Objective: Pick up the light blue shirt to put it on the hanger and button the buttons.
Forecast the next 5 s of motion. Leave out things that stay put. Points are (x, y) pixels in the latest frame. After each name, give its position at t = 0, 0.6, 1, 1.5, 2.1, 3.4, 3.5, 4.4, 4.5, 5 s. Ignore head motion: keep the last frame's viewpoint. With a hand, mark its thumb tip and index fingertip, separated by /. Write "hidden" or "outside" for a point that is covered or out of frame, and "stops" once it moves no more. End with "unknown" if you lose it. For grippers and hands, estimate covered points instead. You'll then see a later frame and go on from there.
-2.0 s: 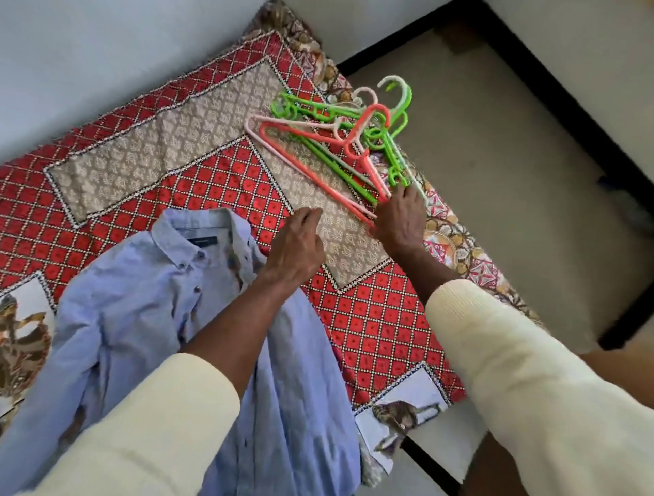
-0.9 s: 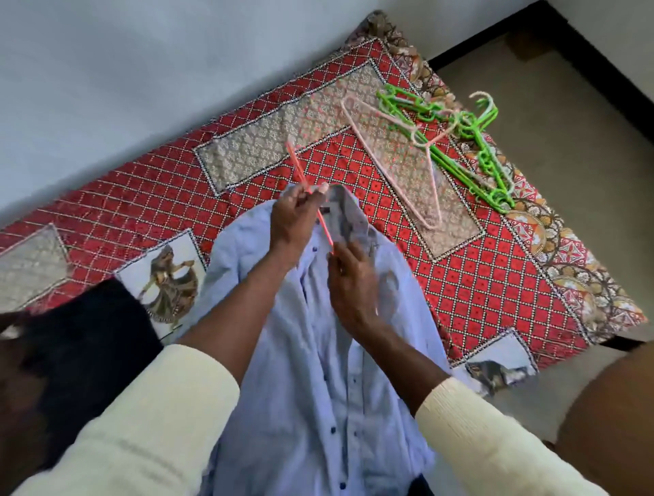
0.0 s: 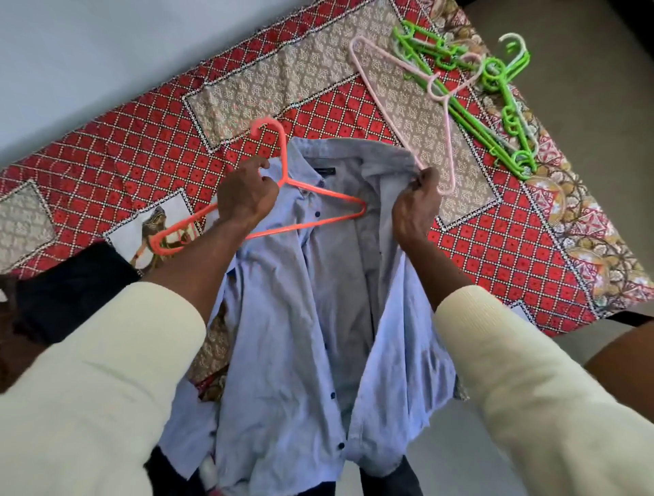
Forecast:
light blue shirt: (327, 302) (335, 305) (335, 307) (334, 305) (321, 298) (326, 268) (326, 269) (322, 293) (324, 286) (327, 291)
coral plastic hanger: (278, 202) (320, 171) (338, 151) (337, 155) (323, 196) (332, 169) stops
left hand: (262, 180)/(266, 164) (326, 150)/(329, 135) (314, 137)/(310, 137) (334, 190)/(302, 183) (218, 123)/(215, 128) (301, 436)/(302, 430) (302, 447)/(303, 434) (300, 365)/(284, 360) (299, 341)/(284, 332) (270, 314)/(270, 308)
right hand: (420, 190)/(416, 184) (366, 155)/(365, 186) (367, 147)/(366, 163) (364, 142)/(367, 159) (350, 175)/(355, 186) (340, 439)/(363, 422) (355, 445)/(367, 423) (331, 397)/(322, 391) (310, 375)/(313, 372) (312, 391)/(315, 388)

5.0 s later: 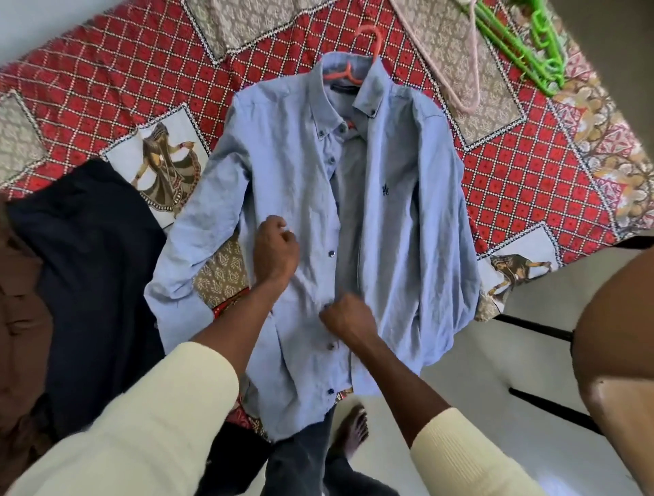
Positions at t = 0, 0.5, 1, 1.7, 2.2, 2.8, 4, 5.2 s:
light blue shirt: (337, 230) (341, 230) (341, 222) (343, 216) (343, 217) (346, 215) (345, 216) (341, 219)
left hand: (286, 232)/(286, 228) (320, 127)/(332, 108) (343, 108)/(336, 107) (347, 115)/(337, 120) (344, 111)/(338, 114) (342, 118)/(344, 121) (348, 116)/(348, 118) (332, 165)/(340, 157)
right hand: (332, 309)/(334, 309) (371, 154)/(373, 148) (360, 114)/(377, 115) (373, 111)/(371, 118) (357, 127)/(359, 124) (354, 131)/(356, 121) (355, 123)/(352, 128) (380, 180)/(375, 164)

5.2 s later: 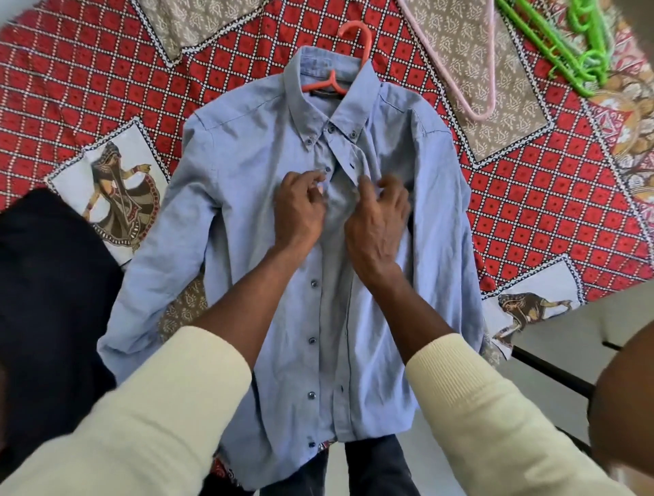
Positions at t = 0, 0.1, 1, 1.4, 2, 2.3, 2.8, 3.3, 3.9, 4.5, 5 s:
left hand: (311, 191)/(321, 180) (320, 184)/(328, 174) (320, 176)/(320, 178) (328, 176)/(330, 175) (328, 178)/(331, 175) (327, 181)/(330, 179) (325, 181)/(328, 183) (313, 162)/(313, 172) (308, 234)/(306, 232) (306, 237)/(312, 235) (311, 228)/(313, 231)
right hand: (368, 211)/(362, 191) (353, 193)/(352, 189) (338, 181)/(334, 184) (334, 180)/(332, 178) (337, 178)/(334, 179) (333, 183)/(336, 184) (329, 185)/(327, 186) (341, 175)/(332, 173) (358, 241)/(351, 233) (319, 232)/(323, 239) (324, 236)/(331, 235)

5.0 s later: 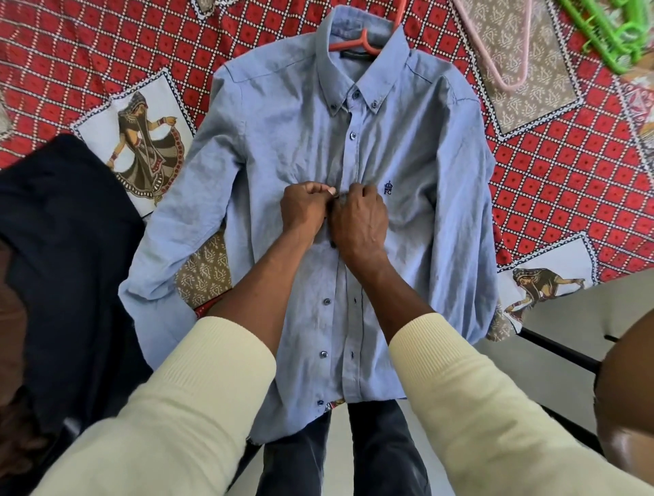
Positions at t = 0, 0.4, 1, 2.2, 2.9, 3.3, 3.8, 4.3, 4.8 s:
left hand: (333, 191)/(335, 194) (335, 194)/(336, 195) (340, 195)/(341, 194) (340, 194)/(338, 199) (320, 172)/(310, 182) (308, 255)/(309, 254) (318, 251)/(331, 247) (334, 244)/(335, 245) (338, 250)/(341, 257)
right hand: (346, 199)/(352, 199) (347, 200)/(348, 203) (341, 201)/(340, 196) (341, 197)/(339, 202) (358, 187)/(353, 187) (335, 268)/(338, 269) (354, 264)/(358, 251) (348, 254)/(345, 256) (347, 252)/(342, 256)

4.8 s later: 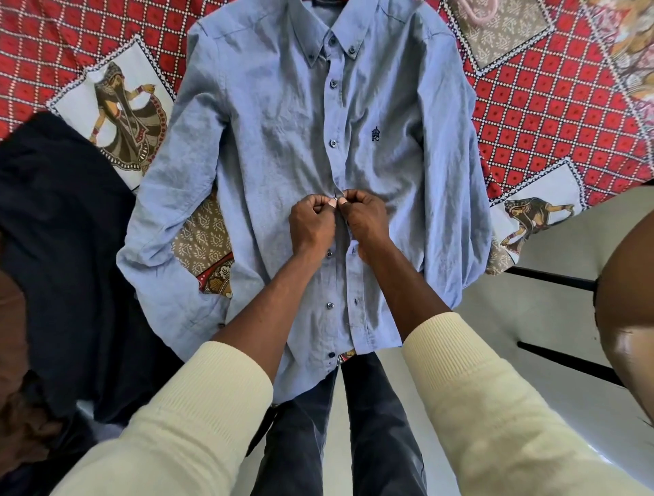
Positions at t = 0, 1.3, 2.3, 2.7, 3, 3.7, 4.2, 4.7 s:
left hand: (332, 201)/(335, 206) (324, 201)/(327, 207) (322, 262)/(324, 253) (329, 256)/(333, 259) (330, 260)/(332, 263) (333, 261)/(339, 263) (337, 256)/(337, 262) (325, 254)/(332, 261)
right hand: (341, 202)/(337, 205) (346, 204)/(336, 203) (341, 262)/(349, 258) (353, 255)/(344, 252) (348, 266)/(341, 264) (343, 263)/(338, 264) (341, 262)/(340, 268) (345, 257)/(341, 261)

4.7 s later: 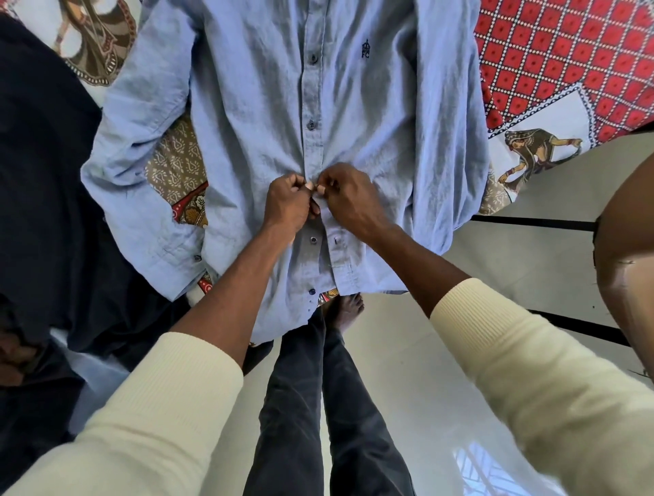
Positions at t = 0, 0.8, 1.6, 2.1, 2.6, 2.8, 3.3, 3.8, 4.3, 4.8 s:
light blue shirt: (313, 99) (313, 103) (311, 106) (312, 105) (311, 112) (311, 115) (310, 138) (314, 156) (316, 168) (314, 190)
left hand: (307, 185)/(314, 192) (304, 249)/(309, 243) (322, 252)/(328, 252) (321, 248)/(323, 251) (322, 247)/(321, 251) (317, 245)/(319, 253) (304, 239)/(297, 249) (291, 305)/(307, 291) (308, 294)/(309, 290) (313, 300)/(316, 298)
right hand: (328, 186)/(324, 191) (324, 262)/(334, 255) (330, 252)/(324, 253) (334, 252)/(324, 256) (323, 251)/(321, 252) (326, 247)/(325, 250) (335, 242)/(333, 239) (325, 296)/(341, 286) (347, 299)/(342, 292) (335, 303)/(333, 299)

